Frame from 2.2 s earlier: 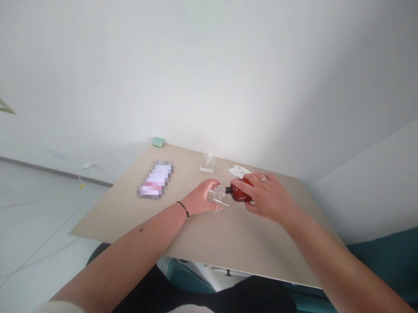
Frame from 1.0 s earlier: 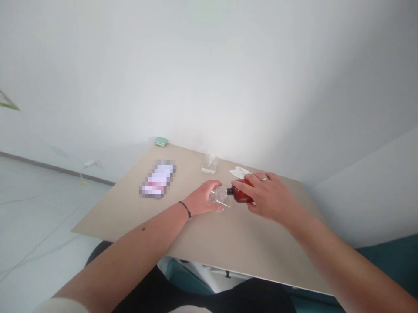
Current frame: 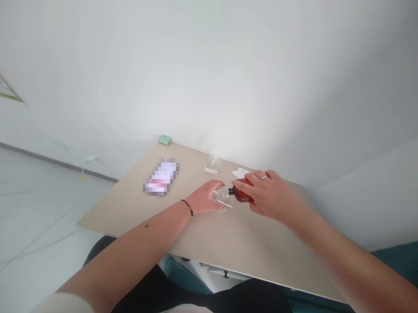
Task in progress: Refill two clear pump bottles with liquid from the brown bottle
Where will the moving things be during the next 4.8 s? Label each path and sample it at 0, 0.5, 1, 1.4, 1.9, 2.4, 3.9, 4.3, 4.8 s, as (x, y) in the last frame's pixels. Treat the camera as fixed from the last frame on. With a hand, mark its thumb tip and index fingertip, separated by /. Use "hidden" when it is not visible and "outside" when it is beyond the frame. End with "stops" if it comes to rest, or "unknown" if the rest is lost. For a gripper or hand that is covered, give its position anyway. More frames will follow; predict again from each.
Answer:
brown bottle with white label: (246, 189) (244, 187) (241, 186) (239, 186) (238, 185) (236, 184) (235, 183) (235, 183) (239, 187)
left hand: (225, 210)/(225, 186) (224, 211)/(221, 177) stops
right hand: (252, 195)/(236, 185) (250, 193)/(235, 185) (247, 190)/(233, 184) (246, 189)/(233, 185) (243, 189)/(232, 185) (240, 188)/(230, 185) (232, 188)/(225, 183) (235, 188)/(225, 183) (244, 192)/(229, 182)

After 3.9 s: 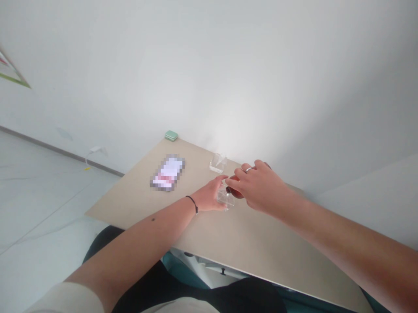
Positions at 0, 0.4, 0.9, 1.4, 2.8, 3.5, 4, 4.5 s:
brown bottle with white label: (243, 183) (243, 184) (245, 187) (264, 180) (242, 168) stops
small crumpled white tissue: hidden hidden hidden (267, 198) hidden (264, 193) (233, 193) (234, 191)
left hand: (227, 209)/(229, 177) (228, 209)/(228, 176) (227, 209)/(227, 177) (226, 209)/(224, 177) (223, 207)/(221, 178) (223, 206)/(219, 175) (228, 212)/(226, 177) (231, 211)/(227, 175)
right hand: (240, 189)/(232, 183) (242, 188)/(233, 183) (251, 193)/(236, 183) (261, 182)/(274, 165) (259, 181)/(261, 171) (265, 195)/(262, 190) (237, 194)/(231, 192) (234, 196)/(230, 200)

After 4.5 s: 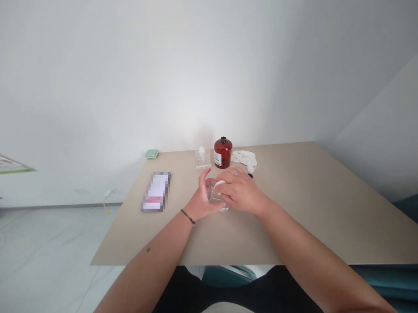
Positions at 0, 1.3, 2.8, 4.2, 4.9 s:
clear square bottle: (218, 196) (218, 198) (210, 189) (217, 193) (215, 192)
white pump head: (251, 168) (251, 168) (251, 166) (217, 182) (217, 183)
small crumpled white tissue: (219, 183) (226, 184) (274, 172) stops
left hand: (226, 205)/(209, 169) (220, 206)/(209, 169) (214, 195)/(196, 166) (222, 202)/(206, 166) (221, 200)/(209, 168)
right hand: (220, 190)/(218, 195) (230, 185)/(223, 190) (255, 169)/(249, 164) (216, 187)/(216, 179) (213, 188)/(212, 180)

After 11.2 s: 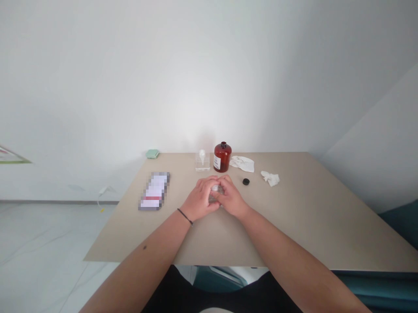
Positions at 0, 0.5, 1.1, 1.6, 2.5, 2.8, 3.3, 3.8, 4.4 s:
clear square bottle: (214, 197) (215, 197) (215, 196) (213, 195) (213, 189) (213, 190) (211, 184) (217, 194) (218, 211)
white pump head: (215, 187) (215, 187) (214, 185) (215, 184) (216, 178) (216, 177) (214, 174) (217, 182) (220, 199)
small crumpled white tissue: (270, 178) (270, 178) (270, 178) (265, 177) (223, 184) (221, 181) (219, 180) (226, 187) (228, 199)
left hand: (216, 201)/(220, 183) (216, 201)/(220, 183) (219, 207)/(209, 176) (216, 204)/(203, 173) (217, 197)/(204, 175) (216, 196)/(208, 176) (220, 194)/(206, 172) (221, 204)/(211, 180) (216, 223)/(215, 174)
right hand: (211, 190)/(212, 187) (211, 190)/(214, 188) (228, 181)/(225, 176) (269, 179)/(264, 176) (225, 184)/(219, 182) (223, 178)/(218, 177) (221, 180)/(215, 177) (221, 179)/(217, 180) (215, 190)/(208, 189)

